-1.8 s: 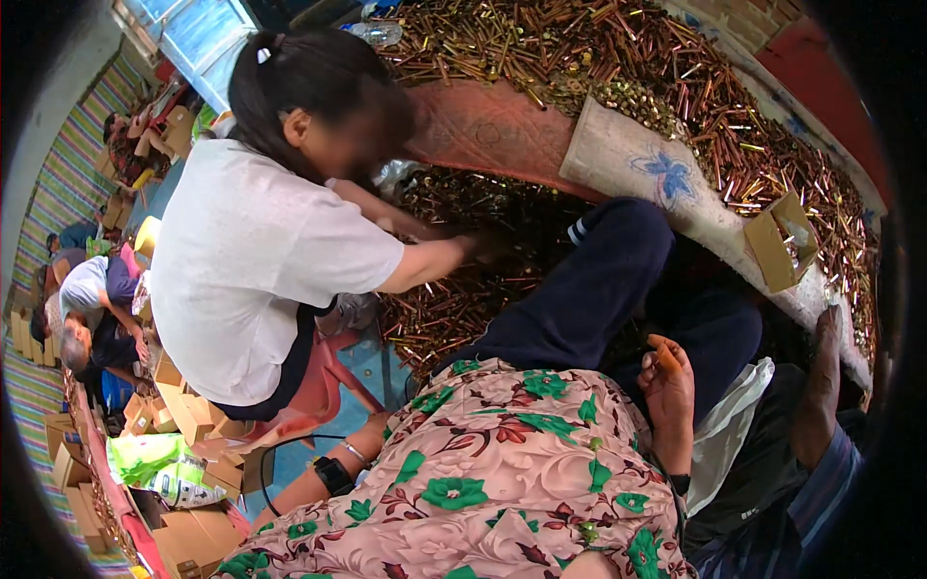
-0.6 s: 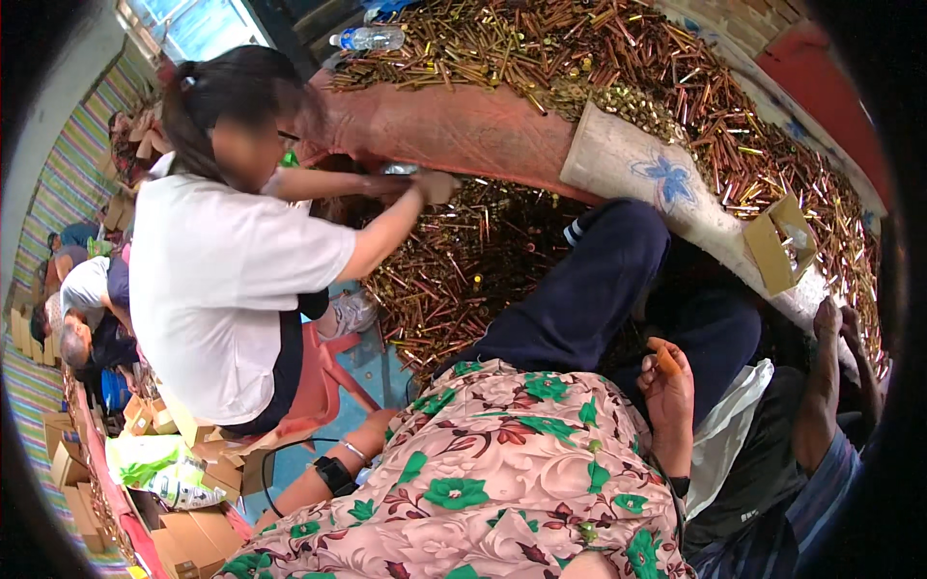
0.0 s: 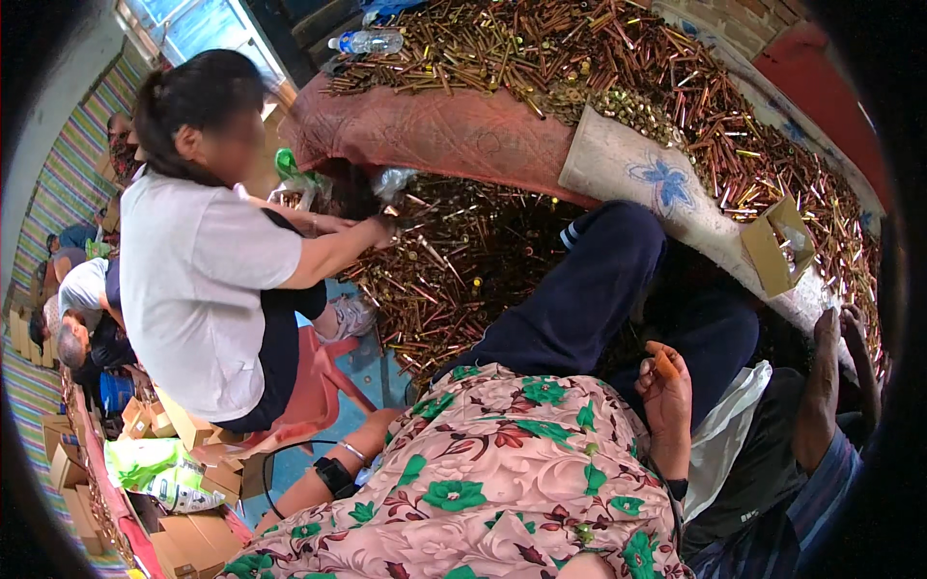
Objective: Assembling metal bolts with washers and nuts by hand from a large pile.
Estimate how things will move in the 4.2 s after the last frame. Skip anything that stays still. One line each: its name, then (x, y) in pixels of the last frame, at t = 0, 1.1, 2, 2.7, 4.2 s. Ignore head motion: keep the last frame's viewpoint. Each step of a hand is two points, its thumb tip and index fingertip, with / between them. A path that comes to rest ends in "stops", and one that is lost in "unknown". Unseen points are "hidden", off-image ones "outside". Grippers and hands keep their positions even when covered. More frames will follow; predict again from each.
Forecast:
brass bolt with sleeve: hidden hidden hidden (562, 116) (624, 140)
left hand: (413, 427)/(407, 422) (445, 333)/(442, 305) (539, 113)/(528, 108) (559, 122)/(552, 113) (624, 149)/(630, 151)
right hand: (664, 351)/(654, 345) (659, 343)/(651, 339) (652, 230)/(642, 231) (649, 184)/(644, 187) (668, 159)/(673, 156)

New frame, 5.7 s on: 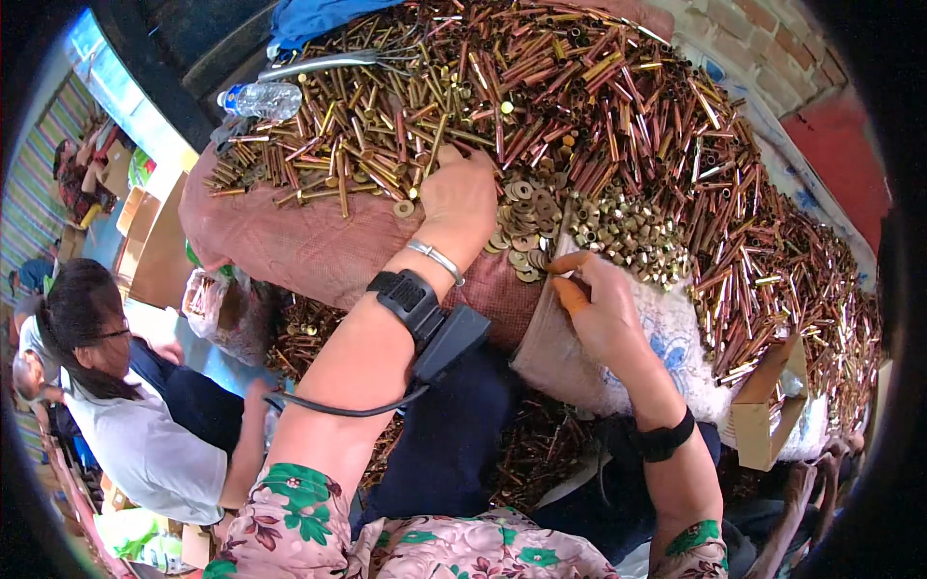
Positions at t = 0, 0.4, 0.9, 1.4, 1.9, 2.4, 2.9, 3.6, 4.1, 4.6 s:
long brass bolt: hidden hidden hidden hidden (490, 214) (539, 282) (568, 297) (581, 291) (590, 306) (599, 314)
copper-colored metal sleeve: hidden hidden hidden hidden (465, 221) (511, 291) (533, 308) (545, 299) (657, 269) (658, 270)
flat metal washer: hidden hidden hidden hidden hidden (575, 252) (590, 262) (556, 323) (562, 339) (570, 342)
left hand: (477, 187)/(472, 170) (480, 196)/(474, 178) (477, 205)/(472, 183) (460, 204)/(447, 188) (458, 235)/(447, 222) (523, 308)/(518, 315) (545, 328)/(540, 330) (563, 333)/(569, 312) (566, 342)/(573, 333) (570, 347)/(577, 337)
right hand: (560, 282)/(562, 268) (562, 281)/(561, 270) (528, 270)/(534, 254) (538, 263)/(540, 253) (558, 255)/(558, 245) (595, 250)/(591, 241) (604, 264)/(605, 254) (590, 326)/(601, 312) (687, 270)/(685, 249) (693, 255)/(682, 246)

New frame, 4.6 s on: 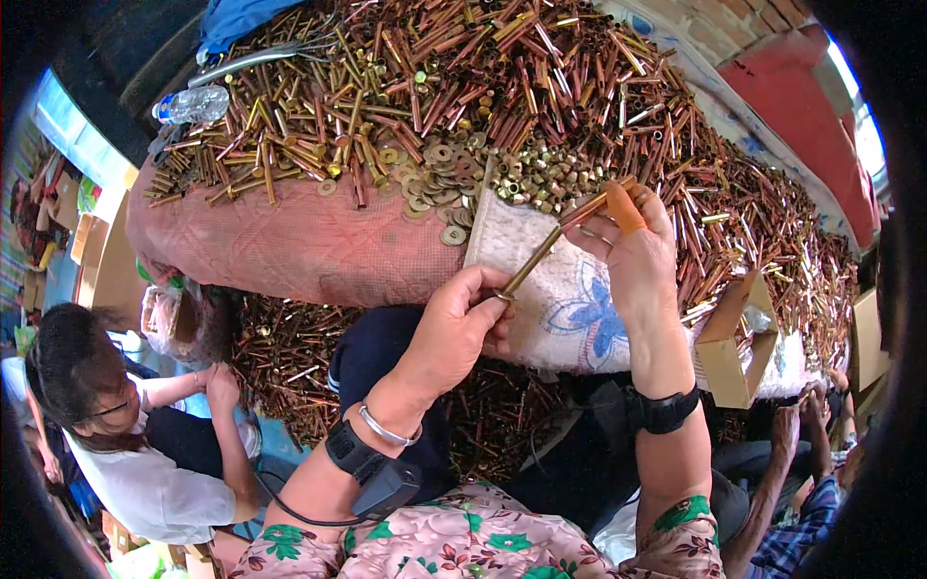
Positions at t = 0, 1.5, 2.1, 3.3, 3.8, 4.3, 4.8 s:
long brass bolt: (530, 263) (524, 271) (526, 277) (530, 294) (540, 291) (423, 283) hidden
copper-colored metal sleeve: (585, 211) (528, 267) (530, 273) (536, 290) (546, 287) (431, 276) hidden
small brass nut: hidden (555, 249) (558, 253) (557, 277) (570, 277) (454, 265) hidden
left hand: (504, 300)/(510, 290) (504, 289)/(505, 287) (506, 294)/(508, 292) (514, 301)/(517, 302) (517, 304)/(520, 306) (400, 310)/(404, 305) (342, 239)/(329, 222)
right hand: (620, 192)/(609, 184) (562, 252)/(561, 237) (560, 263)/(557, 242) (558, 265)/(562, 262) (569, 256)/(570, 261) (549, 259)/(534, 255) (531, 252)/(522, 242)

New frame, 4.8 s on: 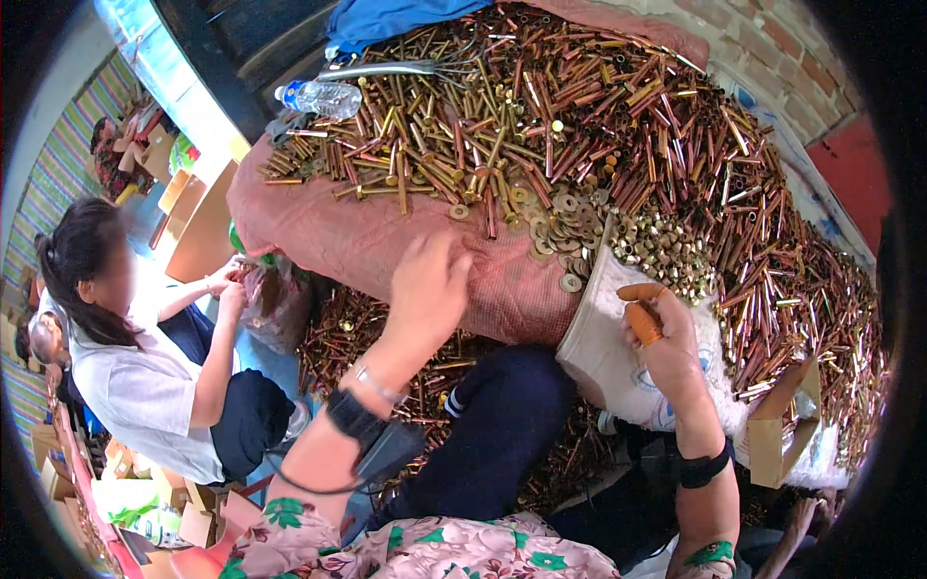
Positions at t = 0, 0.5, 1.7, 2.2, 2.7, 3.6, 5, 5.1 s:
long brass bolt: hidden hidden (469, 182) (471, 199) (469, 219) stops
long brass bolt: hidden hidden hidden hidden (528, 266) (559, 297) (468, 270) (472, 271)
copper-colored metal sleeve: hidden hidden (514, 257) (514, 257) (514, 257) (514, 257) (526, 263) (535, 250)
flat metal washer: hidden hidden (567, 280) (567, 280) (569, 278) (585, 274) hidden hidden
left hand: (463, 262)/(452, 243) (508, 198)/(470, 155) (483, 218)/(471, 205) (471, 238)/(471, 237) (513, 296)/(520, 294) (536, 316)/(540, 318) (479, 294)/(482, 297) (480, 295)/(485, 297)
right hand: (632, 309)/(624, 298) (615, 320)/(611, 307) (614, 321)/(611, 307) (606, 307)/(604, 295) (575, 290)/(576, 268) (595, 276)/(589, 265) (536, 271)/(531, 252) (546, 261)/(544, 242)

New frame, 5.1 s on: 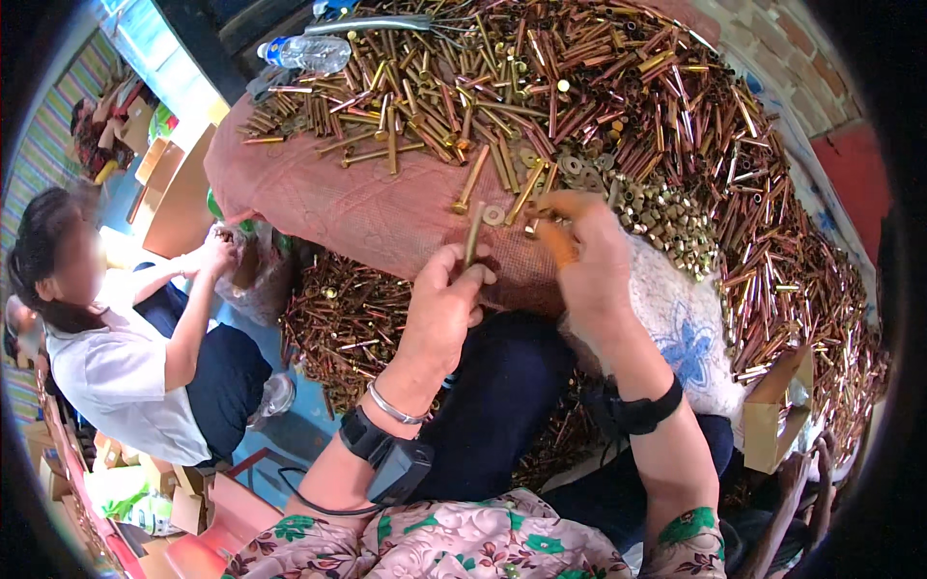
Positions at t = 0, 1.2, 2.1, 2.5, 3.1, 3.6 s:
long brass bolt: (474, 234) (551, 276) (586, 258) (591, 262) (588, 258) (596, 264)
copper-colored metal sleeve: (545, 214) (604, 241) (596, 251) (600, 256) (596, 253) (604, 260)
small brass nut: hidden hidden hidden hidden (629, 236) (638, 259)
left hand: (482, 261)/(486, 263) (529, 296)/(529, 288) (573, 272)/(581, 278) (579, 279)/(583, 281) (573, 277)/(579, 281) (582, 282)/(583, 282)
right hand: (554, 227)/(554, 206) (635, 211)/(628, 208) (641, 236)/(641, 227) (631, 230)/(634, 219) (632, 249)/(637, 229) (646, 262)/(647, 250)

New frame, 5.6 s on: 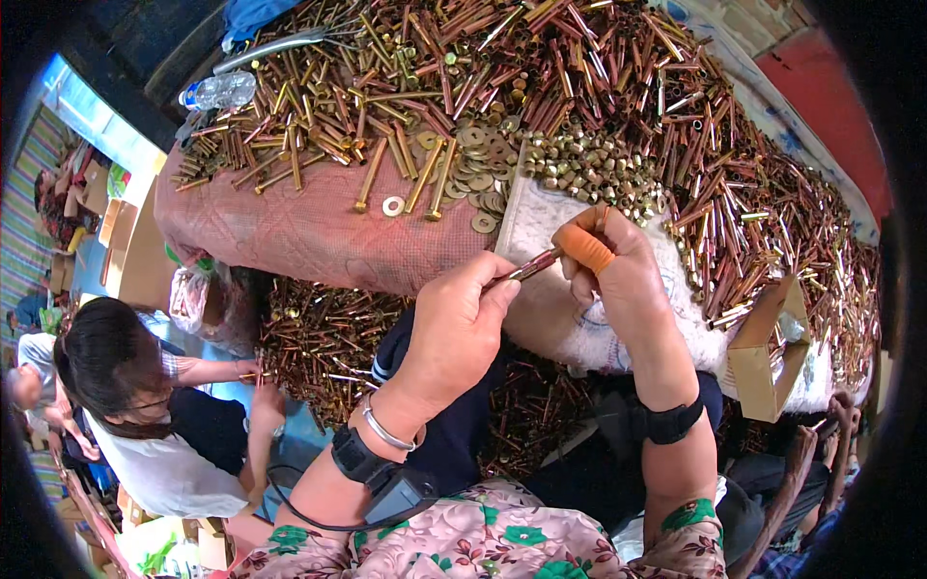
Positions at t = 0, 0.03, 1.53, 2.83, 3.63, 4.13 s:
long brass bolt: (423, 175) (423, 175) (423, 175) (423, 175) (486, 196) (534, 260)
flat metal washer: hidden hidden hidden (485, 221) (553, 197) hidden
left hand: (512, 284)/(509, 278) (512, 284)/(509, 278) (511, 285)/(507, 280) (372, 279)/(366, 265) (454, 225)/(449, 225) (520, 263)/(523, 262)
right hand: (565, 229)/(563, 237) (565, 231)/(563, 238) (560, 235)/(568, 246) (497, 237)/(496, 219) (555, 205)/(553, 196) (548, 252)/(545, 244)

